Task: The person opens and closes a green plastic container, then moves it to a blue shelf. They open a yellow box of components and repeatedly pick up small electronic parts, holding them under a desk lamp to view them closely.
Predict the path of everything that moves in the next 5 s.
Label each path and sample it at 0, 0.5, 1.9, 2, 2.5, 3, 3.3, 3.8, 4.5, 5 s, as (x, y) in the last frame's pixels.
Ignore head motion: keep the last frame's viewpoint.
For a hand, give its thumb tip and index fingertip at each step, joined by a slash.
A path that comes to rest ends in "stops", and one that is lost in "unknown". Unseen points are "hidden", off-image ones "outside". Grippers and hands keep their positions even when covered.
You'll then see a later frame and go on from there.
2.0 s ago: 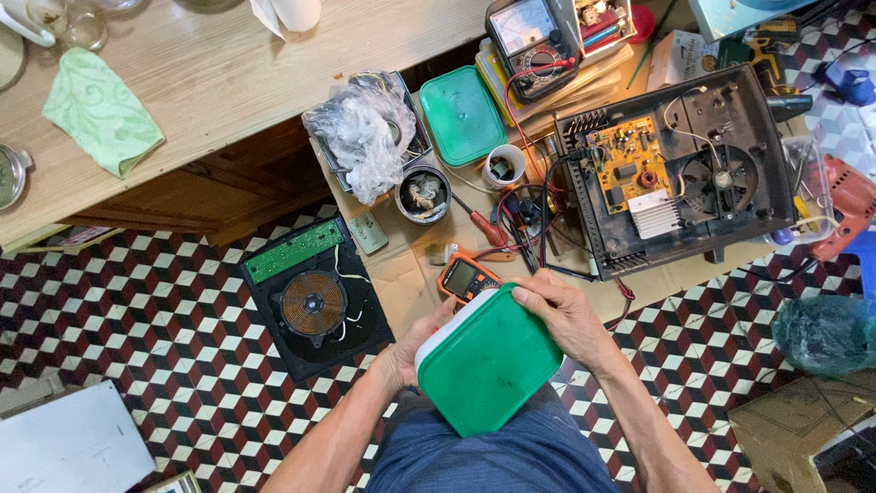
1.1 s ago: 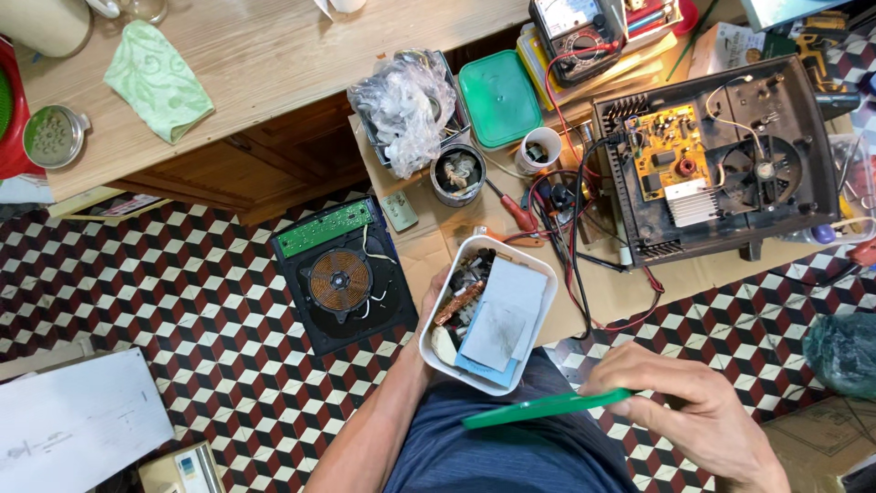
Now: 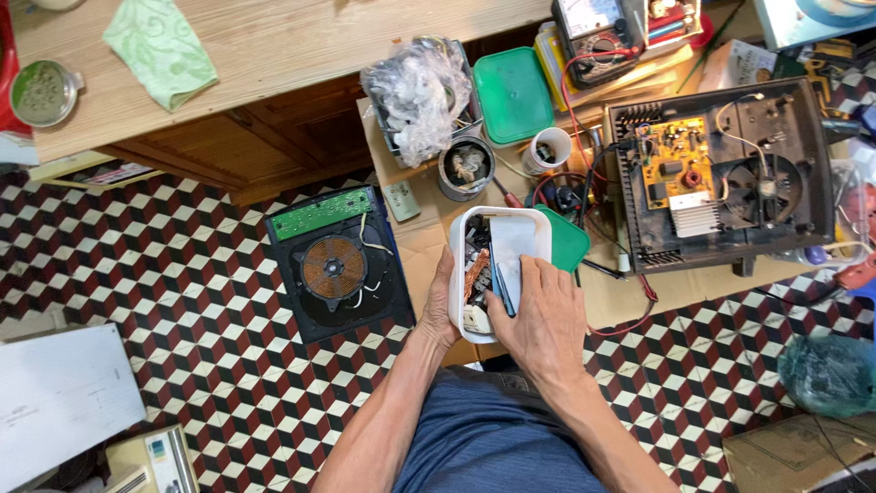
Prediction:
white plastic tub of mixed parts and paper cards: (495, 271) (509, 259) (518, 251) (503, 253) (440, 273) (499, 268) (521, 270) (547, 289) (502, 252) (418, 251)
green plastic lid: (565, 240) (565, 240) (565, 240) (565, 240) (542, 258) (522, 268) (527, 266) (555, 288) (503, 248) (419, 246)
stack of white and blue paper cards: (512, 260) (572, 240) (515, 237) (503, 245) (503, 245) hidden hidden hidden hidden hidden
left hand: (443, 248)/(492, 243) (461, 230)/(508, 226) (466, 235)/(507, 231) (452, 238)/(493, 232) (385, 255)/(440, 251) (455, 241)/(490, 253) (471, 268)/(488, 240) (519, 269)/(547, 274) (482, 274)/(477, 265) (414, 258)/(412, 258)
right hand: (491, 296)/(527, 255) (573, 267)/(586, 234) (484, 296)/(514, 243) (504, 302)/(530, 255) (563, 273)/(563, 278) (571, 275)/(567, 255) (565, 279)/(576, 259) (601, 232)/(563, 229) (522, 247)/(513, 245) (509, 146)/(502, 154)

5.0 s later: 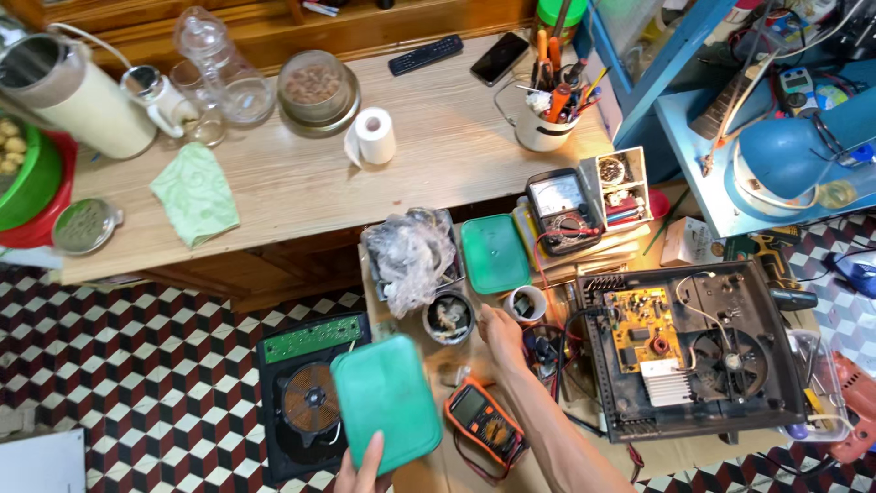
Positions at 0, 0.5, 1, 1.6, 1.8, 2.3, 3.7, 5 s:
white plastic tub of mixed parts and paper cards: (387, 405) hidden hidden (393, 441) (399, 439) (422, 428) (394, 453) (394, 453)
green plastic lid: (386, 404) hidden hidden (392, 438) (397, 436) (421, 426) (393, 456) (393, 456)
white plastic tub of capacitors: (495, 256) (495, 248) (494, 242) (496, 242) (501, 258) (474, 448) outside outside
green plastic lid: (495, 253) (495, 244) (494, 231) (495, 232) (500, 255) (480, 445) outside outside
right hand: (485, 302)/(479, 307) (486, 268)/(484, 275) (504, 247)/(505, 261) (510, 258)/(509, 257) (528, 293)/(529, 286) (526, 476)/(517, 455) outside/(508, 469) outside

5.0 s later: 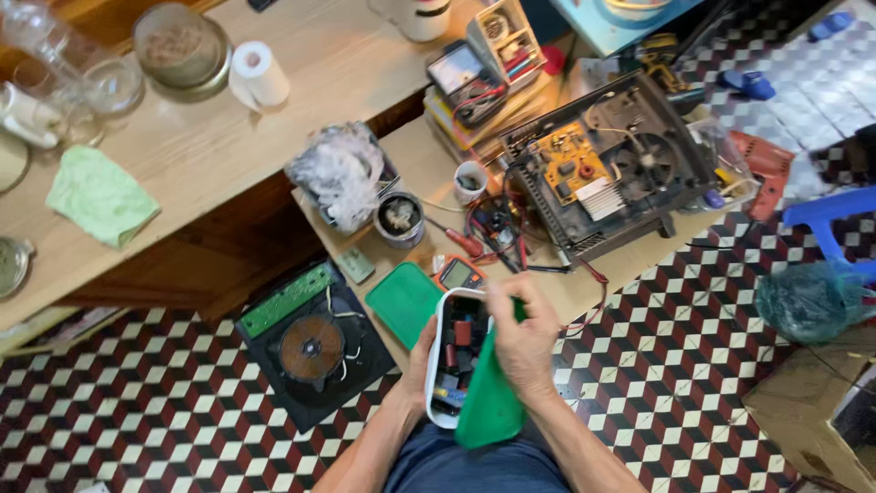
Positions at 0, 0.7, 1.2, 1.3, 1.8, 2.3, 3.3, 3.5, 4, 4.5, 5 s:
white plastic tub of capacitors: (463, 357) (465, 336) (463, 338) (461, 336) (456, 309) (454, 310) (460, 315) (476, 325) (494, 328) (474, 349) (464, 357)
green plastic lid: (491, 383) (537, 339) (532, 342) (532, 344) (549, 411) (616, 424) (498, 334) (478, 331) (490, 330) (472, 348) (461, 356)
small clear bag of white parts: hidden (487, 344) (487, 344) (487, 344) (482, 295) (568, 301) hidden hidden hidden hidden hidden
left hand: (433, 317)/(482, 321) (410, 297)/(469, 293) (408, 293)/(470, 293) (408, 291)/(470, 290) (391, 290)/(452, 271) (388, 286)/(457, 260) (420, 285)/(467, 279) (430, 290)/(472, 284) (431, 293)/(476, 288) (436, 310)/(434, 296) (458, 365)/(434, 344)
right hand: (495, 290)/(498, 307) (579, 228)/(560, 268) (571, 223)/(551, 264) (564, 224)/(551, 266) (468, 323)/(498, 317) (565, 303)/(560, 308) (458, 229)/(470, 226) (445, 234)/(451, 224) (510, 311)/(514, 288) (503, 316)/(500, 296) (478, 323)/(474, 310)

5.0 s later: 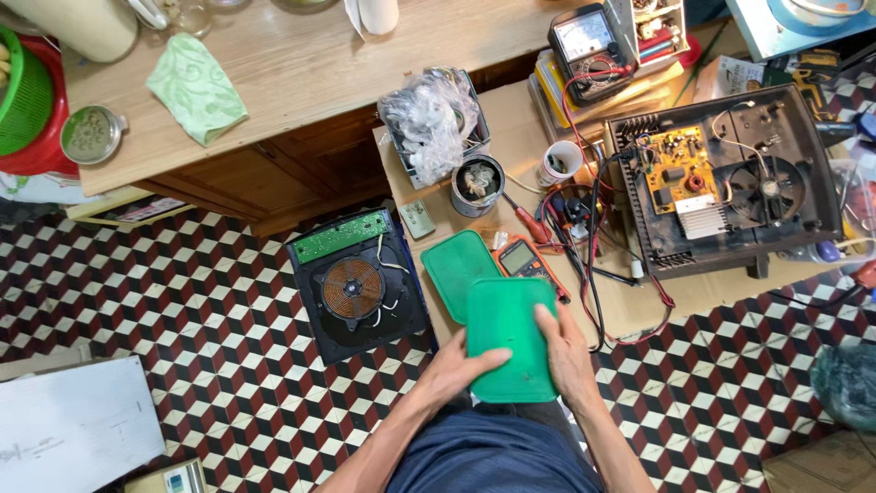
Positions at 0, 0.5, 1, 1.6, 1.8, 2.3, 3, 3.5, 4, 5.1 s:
white plastic tub of capacitors: (512, 341) (458, 286) (470, 282) (536, 104) (526, 78) (507, 112) (503, 102) stops
green plastic lid: (512, 340) (458, 284) (470, 279) (534, 103) (524, 77) (507, 111) (513, 90) stops
left hand: (503, 347)/(480, 318) (449, 312)/(438, 303) (449, 250)/(434, 247) (517, 60)/(485, 52) (521, 38)/(486, 38) (505, 84)/(474, 77) (578, 323)/(581, 313) (816, 396)/(805, 392) outside outside
right hand: (535, 310)/(531, 295) (487, 300)/(494, 282) (508, 292)/(492, 292) (566, 134)/(551, 129) (554, 99)/(542, 102) (528, 132)/(521, 141) (627, 355)/(613, 350) (772, 411)/(749, 392) outside outside

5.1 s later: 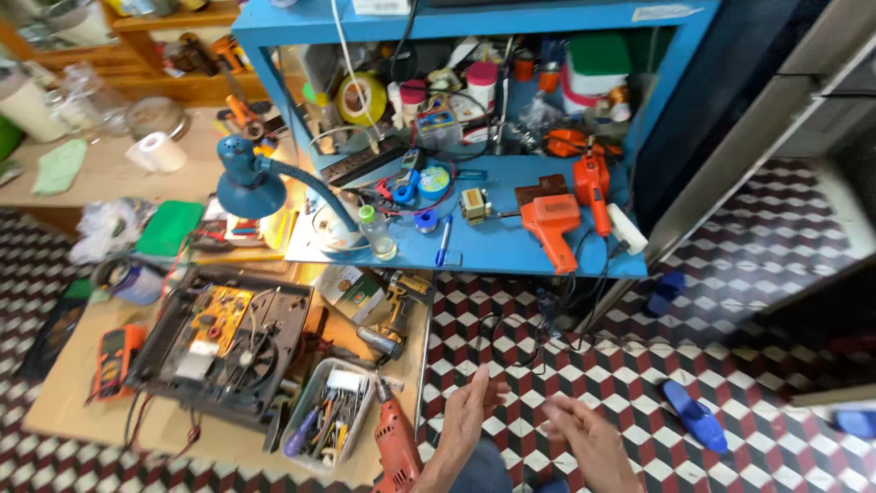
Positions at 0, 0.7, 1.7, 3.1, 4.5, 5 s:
white plastic tub of metal parts and heatsinks: (597, 79) (597, 79) hidden (570, 102) (429, 179) (425, 193)
green plastic lid: (598, 53) (598, 53) hidden (584, 96) (423, 150) (425, 154)
left hand: (479, 371)/(504, 394) (502, 224)/(526, 240) (596, 248)/(595, 224) (587, 246)/(583, 238) (381, 201)/(424, 183) (361, 229)/(397, 201)
right hand: (553, 406)/(547, 406) (567, 208)/(561, 206) (589, 93)/(604, 83) (597, 63)/(614, 65) (494, 166)/(486, 185) (477, 189)/(468, 197)

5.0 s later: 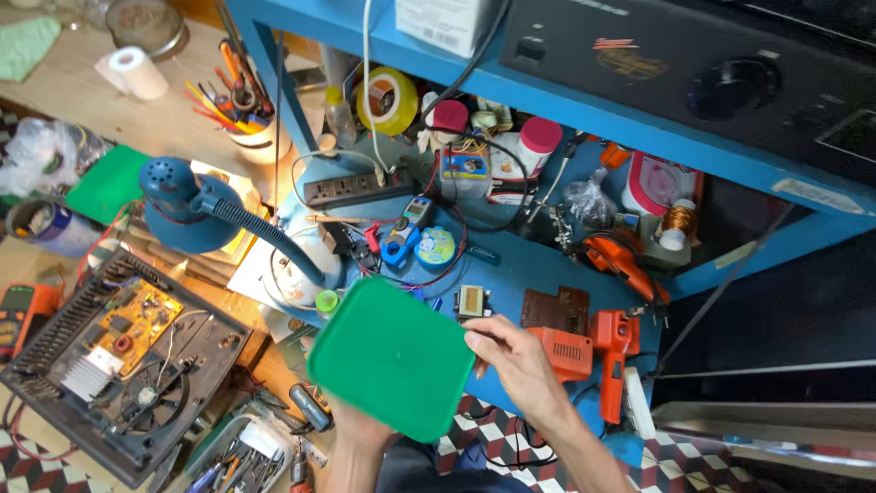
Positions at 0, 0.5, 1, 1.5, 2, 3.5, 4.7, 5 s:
white plastic tub of metal parts and heatsinks: (390, 362) outside (439, 489) (422, 425) (393, 383) outside outside outside
green plastic lid: (391, 357) outside (441, 483) (507, 434) (531, 441) outside outside outside
left hand: (305, 347)/(367, 311) (370, 394)/(439, 378) (352, 377)/(419, 367) (359, 366)/(424, 359) (315, 357)/(383, 329) outside outside outside
right hand: (470, 338)/(458, 333) (416, 443)/(411, 437) (370, 477)/(390, 448) (504, 299)/(494, 341) (455, 341)/(453, 349) outside/(391, 477) outside outside

